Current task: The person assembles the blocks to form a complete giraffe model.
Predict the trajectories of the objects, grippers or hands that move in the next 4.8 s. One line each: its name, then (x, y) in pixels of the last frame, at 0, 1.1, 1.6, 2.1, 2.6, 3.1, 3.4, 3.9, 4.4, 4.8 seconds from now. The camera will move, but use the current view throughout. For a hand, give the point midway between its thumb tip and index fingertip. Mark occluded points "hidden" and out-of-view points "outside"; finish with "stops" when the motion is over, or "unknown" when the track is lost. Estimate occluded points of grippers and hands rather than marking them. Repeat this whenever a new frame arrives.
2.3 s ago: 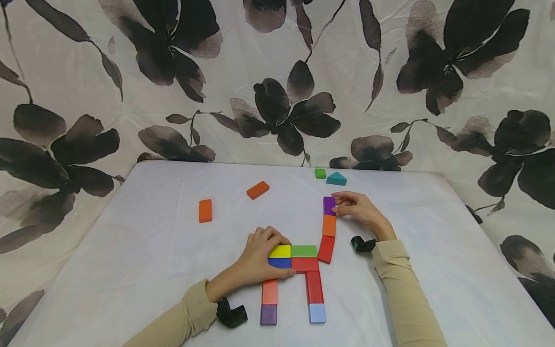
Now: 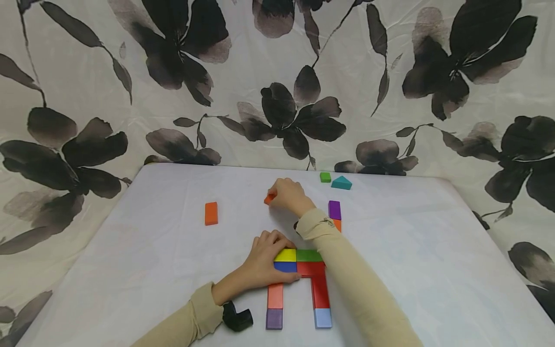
orange rectangular block: (271, 199) (328, 191) (333, 191) stops
right hand: (261, 197) (318, 190) (324, 189) (325, 191) unknown

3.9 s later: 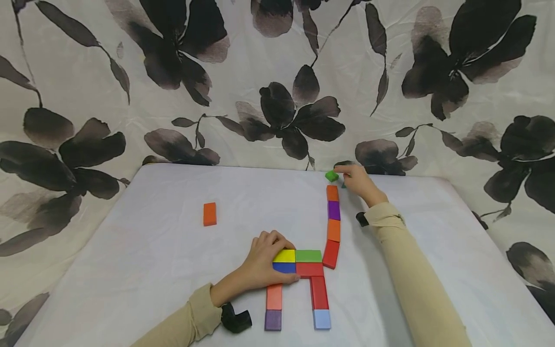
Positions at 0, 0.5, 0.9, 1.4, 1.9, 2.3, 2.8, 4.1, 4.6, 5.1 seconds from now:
right hand: (331, 173) (323, 179) (324, 182) (324, 185) (325, 187) (336, 178) (342, 180) (336, 182) (337, 181) (328, 179)

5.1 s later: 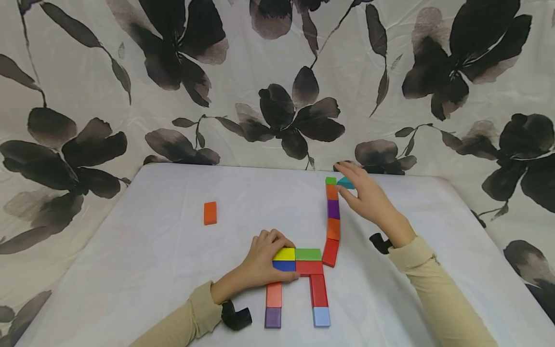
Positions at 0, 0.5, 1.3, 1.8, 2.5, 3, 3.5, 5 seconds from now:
orange rectangular block: (210, 213) (210, 213) (210, 213) (210, 213) (208, 216) (205, 247) (209, 267) (252, 267)
left hand: (289, 261) (290, 260) (290, 260) (270, 238) (208, 216) (206, 248) (210, 268) (250, 268)
right hand: (328, 179) (305, 248) unknown

